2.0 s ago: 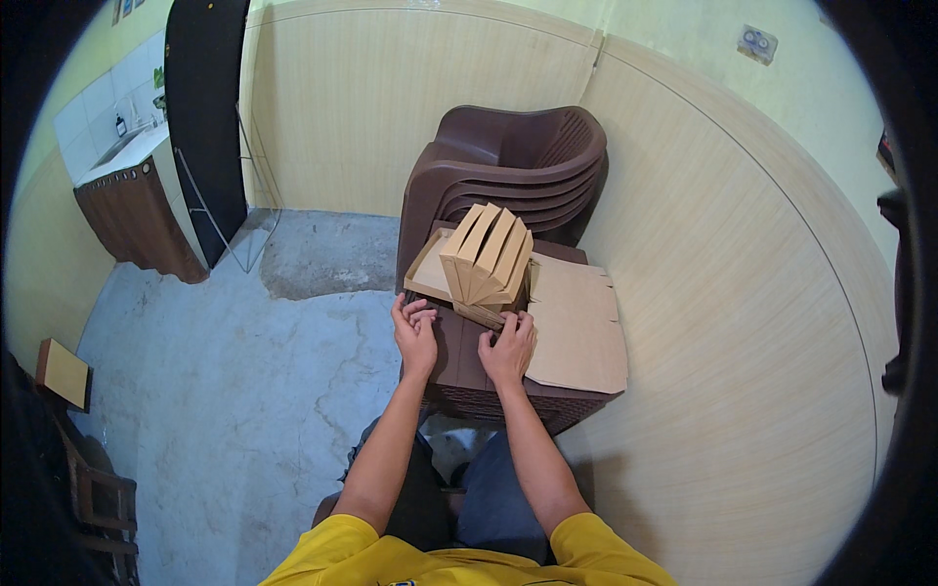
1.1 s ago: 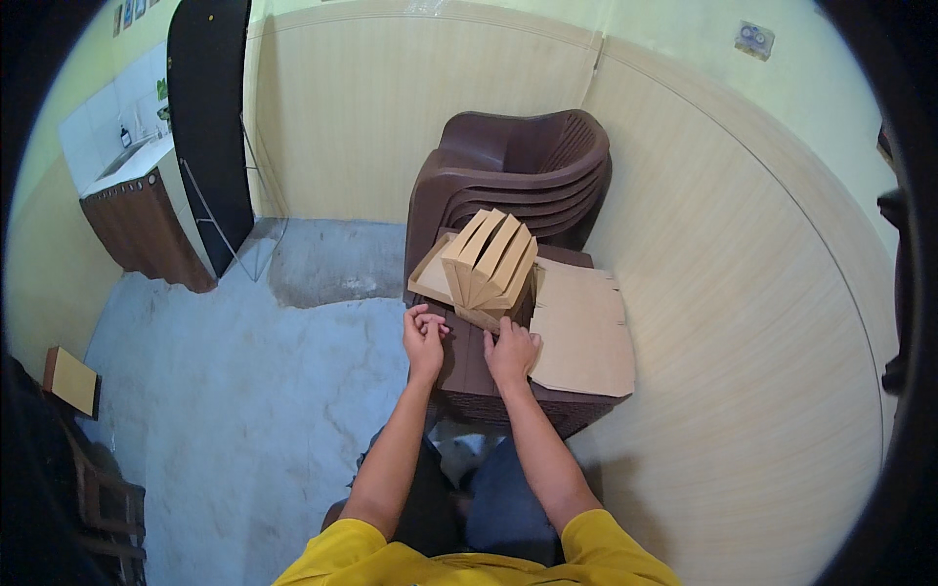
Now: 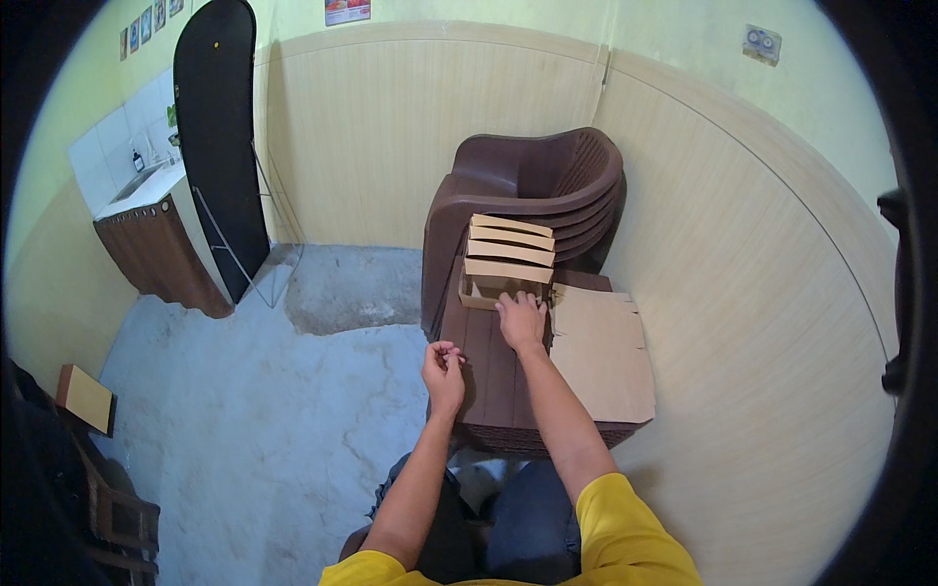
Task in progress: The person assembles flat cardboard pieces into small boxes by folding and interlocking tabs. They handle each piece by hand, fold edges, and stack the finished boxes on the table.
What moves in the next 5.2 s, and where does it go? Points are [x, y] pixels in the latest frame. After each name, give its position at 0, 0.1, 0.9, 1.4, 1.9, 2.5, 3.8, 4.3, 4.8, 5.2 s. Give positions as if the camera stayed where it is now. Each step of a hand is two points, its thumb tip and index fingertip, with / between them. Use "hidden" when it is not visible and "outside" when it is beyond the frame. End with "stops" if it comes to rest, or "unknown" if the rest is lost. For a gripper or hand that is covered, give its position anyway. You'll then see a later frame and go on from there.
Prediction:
pile of flat cardboard blanks: [601, 353] [601, 353] [601, 353] [601, 353] [601, 353] [601, 353] [594, 353] [589, 366] [567, 400] [567, 410]
die-cut cardboard sheet with flaps: [601, 353] [601, 353] [601, 353] [602, 354] [598, 362] [598, 359] [596, 355] [591, 367] [569, 401] [569, 410]
left hand: [451, 351]/[450, 344] [452, 351]/[451, 345] [453, 347]/[456, 349] [460, 353]/[463, 353] [470, 367]/[471, 366] [472, 367]/[473, 367] [566, 419]/[554, 366] [552, 432]/[541, 384] [523, 448]/[504, 407] [473, 291]/[456, 275]
right hand: [498, 306]/[503, 299] [501, 311]/[506, 300] [573, 427]/[588, 373] [600, 418]/[595, 399] [575, 420]/[577, 408] [588, 411]/[587, 402] [626, 376]/[651, 379] [612, 402]/[634, 407] [605, 435]/[611, 435] [606, 446]/[611, 436]

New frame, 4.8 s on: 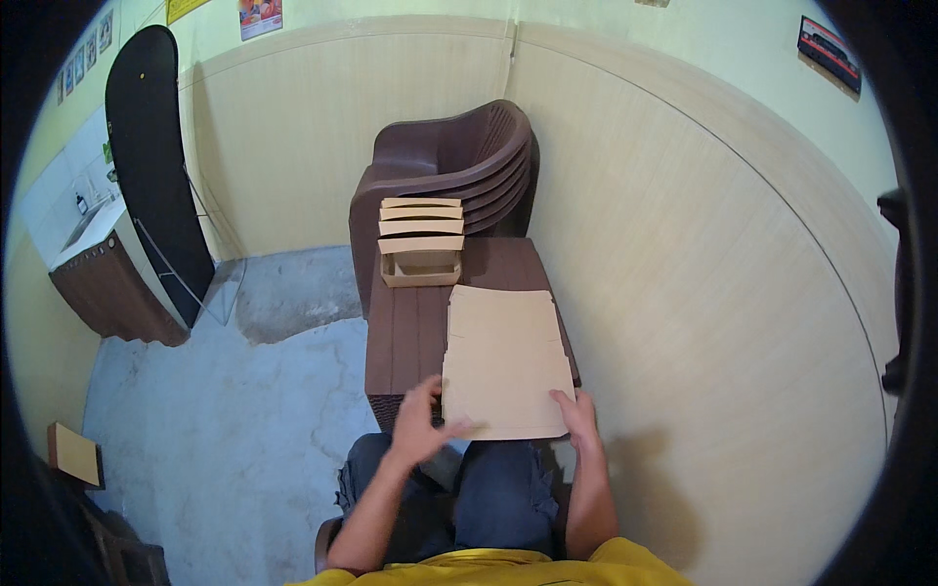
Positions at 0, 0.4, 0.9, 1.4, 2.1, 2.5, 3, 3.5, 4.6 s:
nested stack of folded cardboard boxes: [421, 242] [423, 241] [511, 235] [523, 236] stops
pile of flat cardboard blanks: [506, 362] [507, 371] [514, 371] [468, 357] [430, 332] stops
die-cut cardboard sheet with flaps: [506, 362] [507, 371] [514, 371] [468, 357] [430, 332] [433, 333] [432, 334] [434, 336] [434, 326]
left hand: [463, 412]/[439, 376] [398, 271]/[381, 259] [487, 270]/[474, 247] [415, 314]/[389, 295] [417, 407]/[372, 333] [421, 407]/[379, 344] [412, 406]/[390, 368] [403, 404]/[409, 385] [412, 371]/[400, 343]
right hand: [550, 391]/[559, 391] [553, 402]/[558, 392] [563, 402]/[578, 369] [517, 386]/[535, 357] [474, 359]/[501, 329] [474, 366]/[499, 334] [463, 406]/[465, 370] [491, 394]/[468, 370] [456, 368]/[466, 340]

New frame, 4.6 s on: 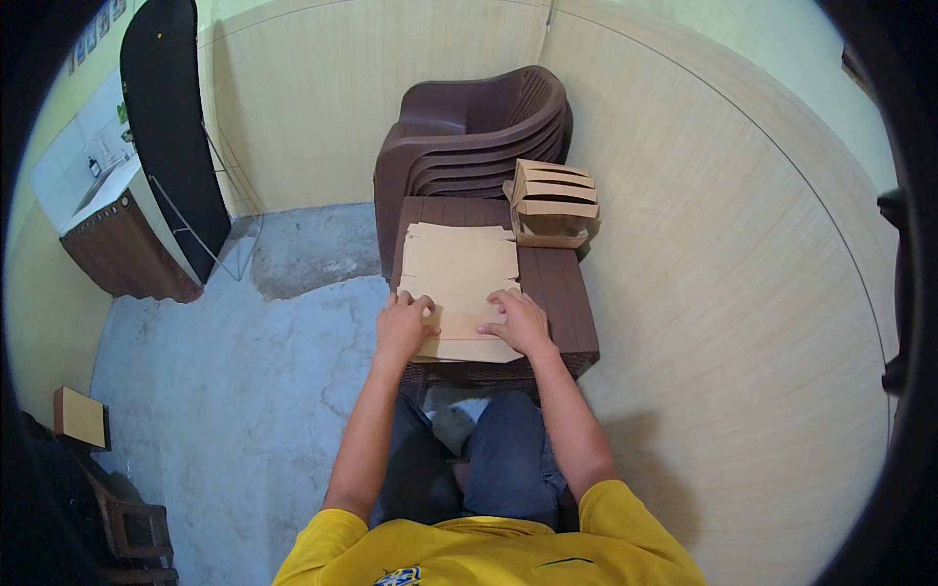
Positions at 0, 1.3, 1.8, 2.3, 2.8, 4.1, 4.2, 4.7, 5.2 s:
left hand: [435, 330]/[424, 300] [418, 331]/[396, 294] [407, 344]/[410, 337] [425, 345]/[416, 314] [424, 343]/[421, 314] [428, 362]/[429, 348] stops
right hand: [480, 329]/[492, 301] [496, 329]/[508, 297] [518, 336]/[518, 326] [503, 337]/[508, 313] [503, 335]/[503, 311] [517, 345]/[512, 329] [517, 347]/[510, 332] [504, 352]/[505, 338] [497, 347]/[498, 333]

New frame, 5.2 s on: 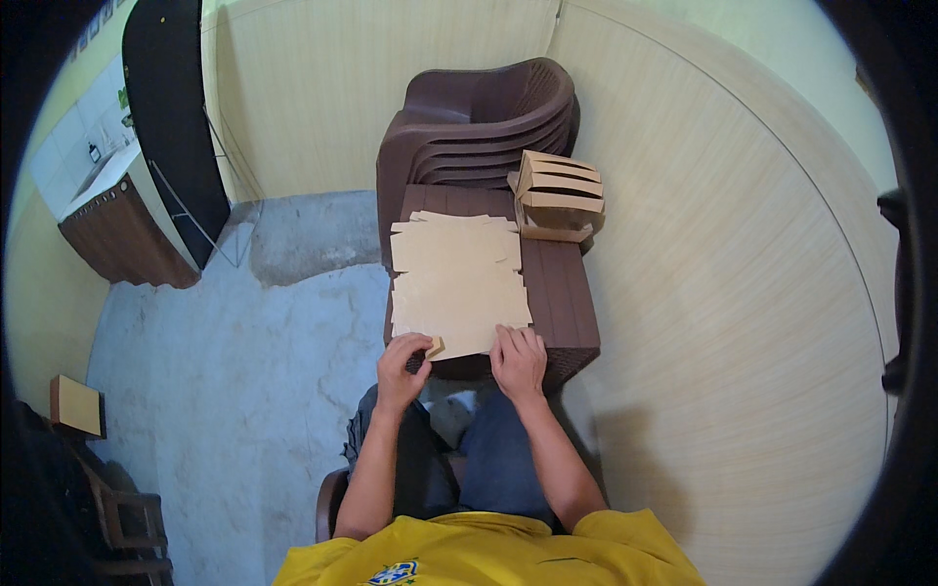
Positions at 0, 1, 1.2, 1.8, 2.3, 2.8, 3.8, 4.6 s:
left hand: [425, 358]/[427, 343] [424, 355]/[418, 346] [425, 356]/[418, 335] [427, 349]/[429, 337] [429, 341]/[430, 336] [428, 339]/[433, 331] [429, 346]/[437, 351] [431, 342]/[442, 355]
right hand: [497, 340]/[499, 326] [503, 337]/[504, 332] [503, 337]/[504, 332] [503, 336]/[503, 333] [507, 330]/[516, 308] [506, 321]/[528, 327] [506, 326]/[500, 340] [514, 329]/[502, 337]

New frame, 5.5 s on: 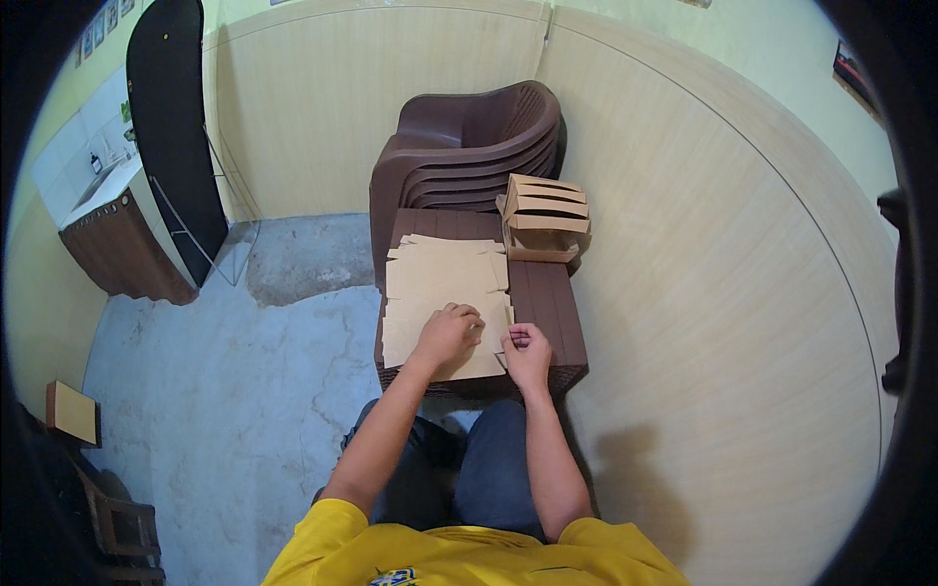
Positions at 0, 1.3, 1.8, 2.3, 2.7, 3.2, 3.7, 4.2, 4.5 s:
left hand: [476, 339]/[479, 323] [479, 344]/[476, 324] [478, 345]/[477, 325] [474, 334]/[471, 326] [474, 321]/[474, 302] stops
right hand: [502, 338]/[510, 329] [488, 347]/[499, 345] [485, 327]/[502, 331] [491, 320]/[508, 306] [495, 307]/[494, 302] [483, 318]/[499, 315] [482, 312]/[503, 321] [484, 296]/[504, 292] [485, 290]/[495, 284]

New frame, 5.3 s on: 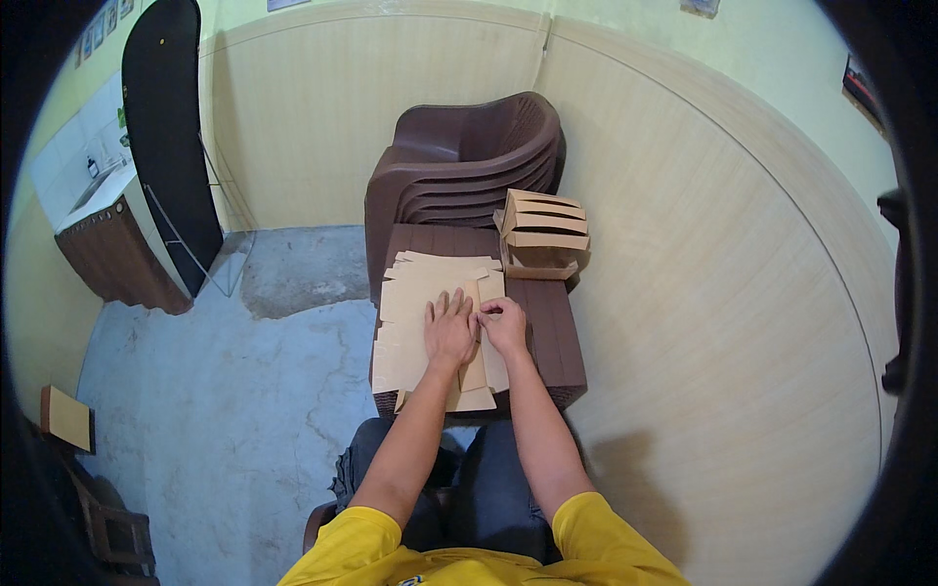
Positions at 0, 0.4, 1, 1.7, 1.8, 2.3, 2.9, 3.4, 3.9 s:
die-cut cardboard sheet with flaps: [434, 330] [434, 331] [435, 329] [453, 348] [448, 348] [436, 345] stops
left hand: [473, 317]/[467, 298] [472, 319]/[470, 300] [472, 317]/[469, 298] [433, 324]/[429, 293] [418, 325]/[411, 288] [425, 371]/[406, 359] [453, 328]/[457, 315] [450, 321]/[448, 295] [458, 329]/[452, 310]
right hand: [477, 314]/[485, 307] [478, 299]/[501, 303] [481, 279]/[495, 290] [438, 442]/[448, 421] [438, 438]/[451, 406] [476, 340]/[475, 331] [488, 306]/[491, 308] [463, 315]/[466, 308] [464, 324]/[472, 319]

